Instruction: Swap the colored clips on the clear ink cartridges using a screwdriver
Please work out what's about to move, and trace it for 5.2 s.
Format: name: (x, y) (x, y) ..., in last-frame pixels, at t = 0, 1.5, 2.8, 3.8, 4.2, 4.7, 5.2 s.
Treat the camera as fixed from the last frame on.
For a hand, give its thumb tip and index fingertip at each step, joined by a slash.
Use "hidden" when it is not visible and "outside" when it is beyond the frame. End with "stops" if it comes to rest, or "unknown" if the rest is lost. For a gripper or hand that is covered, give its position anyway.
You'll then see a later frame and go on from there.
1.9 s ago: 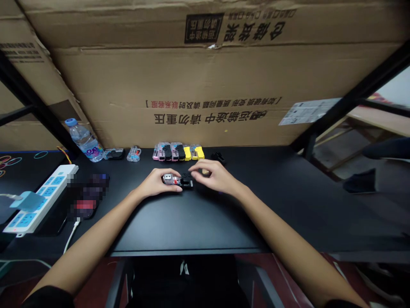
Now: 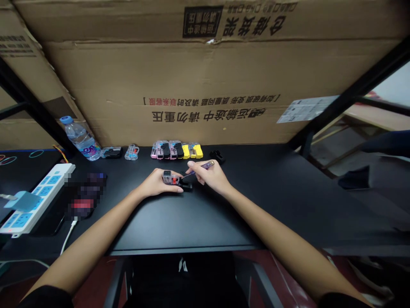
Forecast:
purple screwdriver with gold cap: (200, 169) (209, 164) (206, 164) (198, 171) (195, 177) (197, 172) (198, 172)
clear ink cartridge: (170, 178) (169, 180) (167, 176) (171, 177) (172, 178) (172, 179) (159, 168)
black cartridge clip: (186, 186) (184, 186) (173, 169) (177, 169) (178, 168) (179, 168) (172, 162)
left hand: (183, 192)/(183, 179) (181, 191)/(182, 180) (170, 176)/(172, 171) (174, 177)/(177, 173) (172, 176)/(176, 174) (174, 178)/(176, 174) (171, 169)/(167, 166)
right hand: (188, 163)/(187, 175) (199, 155)/(199, 168) (193, 159)/(191, 168) (186, 165)/(183, 174) (183, 175)/(184, 183) (184, 164)/(181, 174) (185, 165)/(183, 175)

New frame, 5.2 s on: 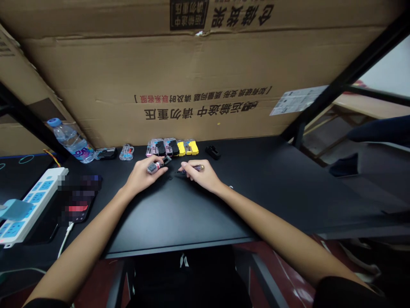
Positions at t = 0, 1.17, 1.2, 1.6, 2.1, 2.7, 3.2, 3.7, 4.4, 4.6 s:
purple screwdriver with gold cap: (193, 169) (190, 171) (190, 171) (189, 171) (190, 171) (193, 169) (220, 149) (219, 150) (217, 156) (215, 154)
clear ink cartridge: (154, 167) (169, 165) (169, 165) (167, 162) (169, 166) (162, 161) (136, 150) (139, 158) (139, 159) (140, 154)
black cartridge clip: (167, 160) (176, 174) (176, 174) (173, 170) (176, 176) (177, 171) (209, 153) (208, 153) (207, 153) (206, 151)
left hand: (166, 167)/(162, 164) (172, 173)/(171, 164) (172, 173)/(171, 164) (170, 167)/(171, 163) (172, 171)/(174, 166) (165, 164)/(163, 161) (140, 152)/(133, 142) (141, 157)/(136, 160) (145, 166)/(144, 165) (144, 162)/(144, 161)
right hand: (180, 163)/(179, 173) (178, 174)/(179, 174) (178, 174)/(179, 173) (178, 170)/(178, 172) (179, 170)/(183, 176) (183, 169)/(186, 174) (212, 151)/(215, 155) (212, 150)/(216, 154) (212, 159)/(213, 160) (211, 156)/(208, 157)

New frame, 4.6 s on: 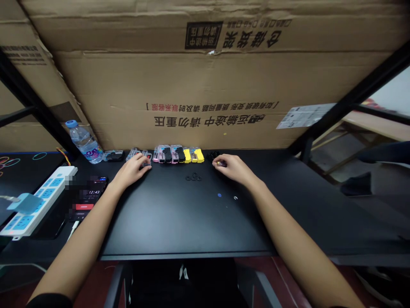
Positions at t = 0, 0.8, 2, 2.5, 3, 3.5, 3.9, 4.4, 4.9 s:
purple screwdriver with gold cap: (220, 163) (223, 162) (200, 177) (196, 183) (205, 171) (204, 174) (206, 174) (205, 175) (203, 173)
clear ink cartridge: (163, 152) (163, 152) (175, 175) (171, 178) stops
black cartridge clip: (168, 155) (168, 155) (185, 174) (185, 183) (186, 187) stops
left hand: (150, 166)/(150, 165) (150, 165)/(155, 156) (178, 180)/(180, 175) (172, 180)/(172, 174) (181, 192)/(179, 182) (182, 193)/(181, 179) (182, 193)/(181, 178) (182, 194)/(181, 179) (182, 192)/(177, 182)
right hand: (216, 165)/(213, 166) (218, 164)/(214, 165) (185, 180)/(181, 171) (190, 187)/(190, 185) (197, 166)/(192, 171) (194, 164)/(193, 177) (192, 172)/(193, 177) (191, 172)/(191, 180) (191, 163)/(190, 177)

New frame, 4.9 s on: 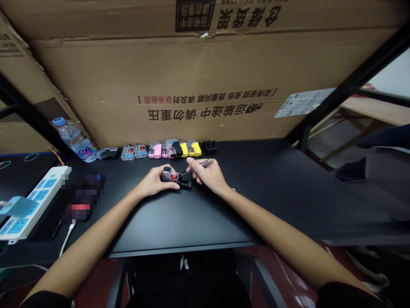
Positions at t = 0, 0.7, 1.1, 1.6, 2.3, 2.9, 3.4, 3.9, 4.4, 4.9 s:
clear ink cartridge: (169, 175) (161, 171) (162, 172) (167, 178) (173, 180) (158, 163) (168, 165) (171, 161) (171, 163) (172, 166)
black cartridge clip: (184, 184) (176, 179) (174, 170) (176, 171) (179, 171) (171, 167) (178, 172) (177, 171) (178, 173) (179, 177)
left hand: (180, 187)/(174, 178) (173, 178)/(166, 174) (173, 176)/(167, 174) (174, 179)/(171, 175) (176, 181)/(176, 173) (171, 171)/(161, 157) (176, 173)/(175, 164) (172, 166)/(172, 162) (171, 168)/(173, 163) (174, 171)/(175, 166)
right hand: (186, 158)/(187, 171) (191, 157)/(192, 170) (190, 159)/(190, 171) (182, 170)/(182, 175) (181, 166)/(181, 176) (184, 166)/(184, 174) (183, 169)/(182, 170) (179, 175)/(179, 173) (184, 167)/(181, 167) (182, 171)/(187, 182)

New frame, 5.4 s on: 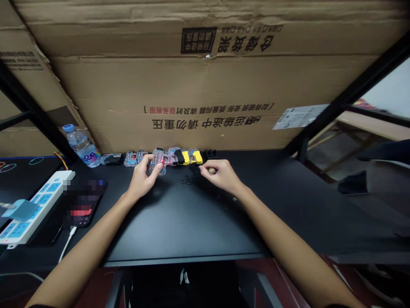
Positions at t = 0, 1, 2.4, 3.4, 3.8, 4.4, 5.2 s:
purple screwdriver with gold cap: (210, 170) (221, 156) (193, 189) (207, 175) (201, 177) (204, 177) (199, 173)
clear ink cartridge: (158, 162) (144, 176) (126, 174) stops
black cartridge clip: (197, 172) (210, 156) stops
clear ink cartridge: (174, 154) (174, 154) (174, 180) (169, 183) stops
black cartridge clip: (179, 157) (179, 157) (183, 181) (184, 189) stops
left hand: (161, 164)/(158, 162) (146, 174)/(139, 176) (179, 184)/(181, 177) (181, 195)/(175, 181) (181, 194)/(178, 178) (180, 194)/(175, 186) (180, 193)/(176, 186)
right hand: (201, 168)/(203, 174) (214, 154)/(210, 153) (185, 185)/(179, 176) (198, 169)/(191, 173) (197, 165)/(193, 179) (193, 175)/(192, 178) (189, 176)/(189, 177)

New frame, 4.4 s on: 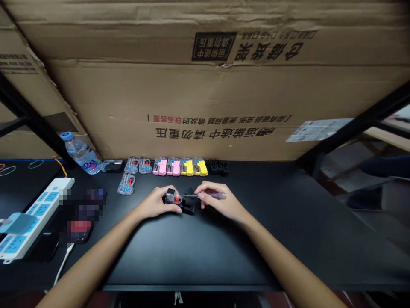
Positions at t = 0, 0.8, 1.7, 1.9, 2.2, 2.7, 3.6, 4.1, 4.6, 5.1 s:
purple screwdriver with gold cap: (209, 196) (204, 193) (205, 194) (204, 195) (201, 193) (199, 192) (207, 187) (200, 192) (199, 195) (202, 192)
clear ink cartridge: (173, 198) (173, 196) (174, 199) (176, 202) (176, 200) (175, 199) (169, 195) (165, 191) (170, 198) (172, 200)
black cartridge clip: (188, 206) (189, 208) (189, 209) (192, 210) (192, 211) (191, 210) (185, 208) (177, 189) (179, 193) (182, 194)
left hand: (182, 212)/(178, 201) (182, 212)/(178, 201) (183, 215)/(183, 202) (186, 216)/(184, 204) (186, 216)/(182, 205) (186, 215)/(182, 204) (182, 209)/(175, 200) (177, 197)/(169, 194) (178, 201)/(172, 200) (180, 202)/(174, 201)
right hand: (197, 194)/(196, 195) (194, 196)/(193, 195) (193, 199)/(191, 199) (193, 198)/(191, 200) (192, 197)/(191, 200) (189, 195)/(190, 198) (196, 186)/(198, 191) (190, 195)/(189, 199) (188, 196)/(185, 196) (190, 190)/(189, 196)

